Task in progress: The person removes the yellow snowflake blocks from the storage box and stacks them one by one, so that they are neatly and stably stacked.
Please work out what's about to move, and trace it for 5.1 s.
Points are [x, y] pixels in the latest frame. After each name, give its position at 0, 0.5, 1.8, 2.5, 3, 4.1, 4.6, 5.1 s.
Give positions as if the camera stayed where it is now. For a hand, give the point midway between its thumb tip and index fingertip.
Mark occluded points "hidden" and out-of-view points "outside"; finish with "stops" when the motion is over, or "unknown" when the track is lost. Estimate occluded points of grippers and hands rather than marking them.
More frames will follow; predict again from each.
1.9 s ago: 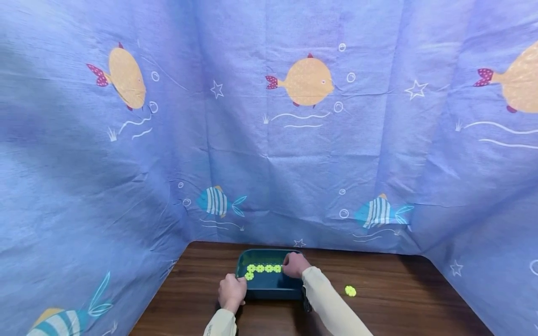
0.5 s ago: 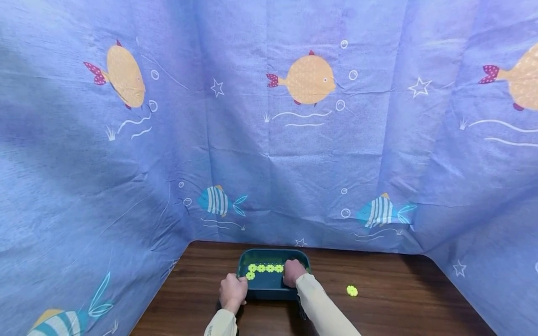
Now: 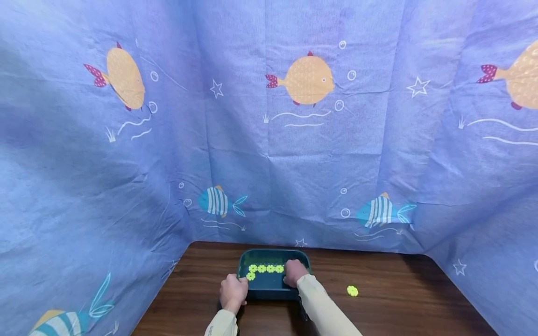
yellow snowflake block: hidden hidden [331, 262] [349, 282] [350, 286] stops
right hand: [287, 283] [290, 285] [336, 263] [357, 284] [358, 289] stops

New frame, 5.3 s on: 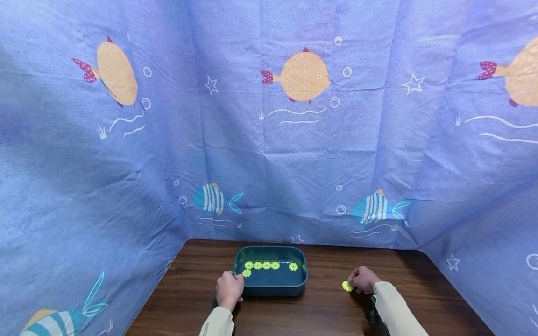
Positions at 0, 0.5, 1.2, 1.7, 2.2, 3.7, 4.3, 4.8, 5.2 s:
yellow snowflake block: [276, 265] [276, 265] [276, 265] [276, 265] [276, 265] [277, 276] [278, 280] [278, 278] [299, 254]
right hand: [353, 287] [353, 288] [353, 285] [334, 268] [292, 254] [280, 281] [283, 281] [280, 276] [301, 255]

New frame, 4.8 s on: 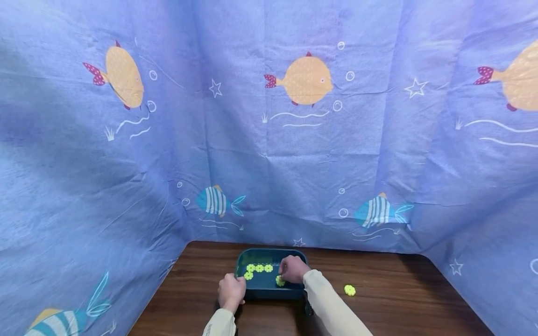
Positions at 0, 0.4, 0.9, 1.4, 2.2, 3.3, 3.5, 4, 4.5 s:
yellow snowflake block: [280, 280] [301, 256] [340, 264] [352, 276] [350, 286] stops
right hand: [282, 279] [304, 257] [346, 265] [360, 276] [360, 289] stops

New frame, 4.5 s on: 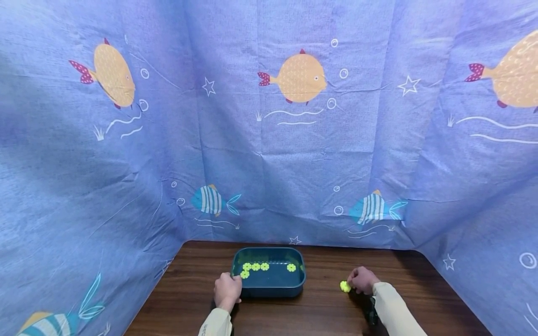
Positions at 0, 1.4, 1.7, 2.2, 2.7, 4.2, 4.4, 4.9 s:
yellow snowflake block: [291, 268] [291, 268] [291, 268] [291, 268] hidden [279, 280] [277, 281] [298, 250]
right hand: [352, 287] [349, 280] [323, 260] [286, 254] [280, 280] [281, 282] [280, 281] [301, 252]

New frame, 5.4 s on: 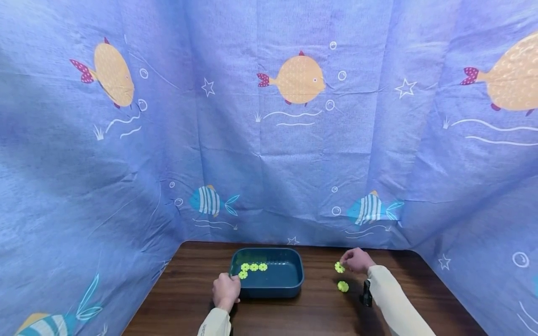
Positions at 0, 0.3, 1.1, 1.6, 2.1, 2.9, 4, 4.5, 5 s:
yellow snowflake block: [340, 267] [342, 272] [344, 282] stops
right hand: [344, 267] [347, 273] [352, 285] [351, 285] [349, 285] [347, 285] [343, 273] [291, 254] [265, 271]

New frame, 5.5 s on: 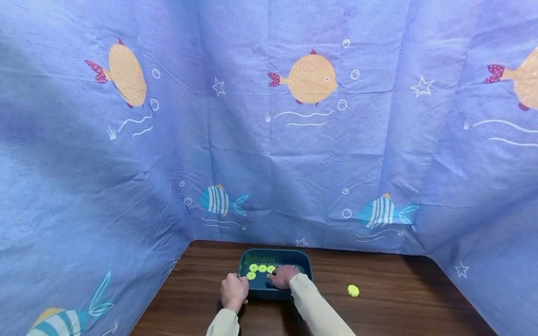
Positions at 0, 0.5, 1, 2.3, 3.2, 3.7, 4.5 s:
yellow snowflake block: [272, 269] [280, 275] hidden [288, 272] [355, 279] [354, 287] [353, 286]
right hand: [271, 279] [281, 283] [286, 282] [290, 273] [361, 278] [362, 289] [360, 287]

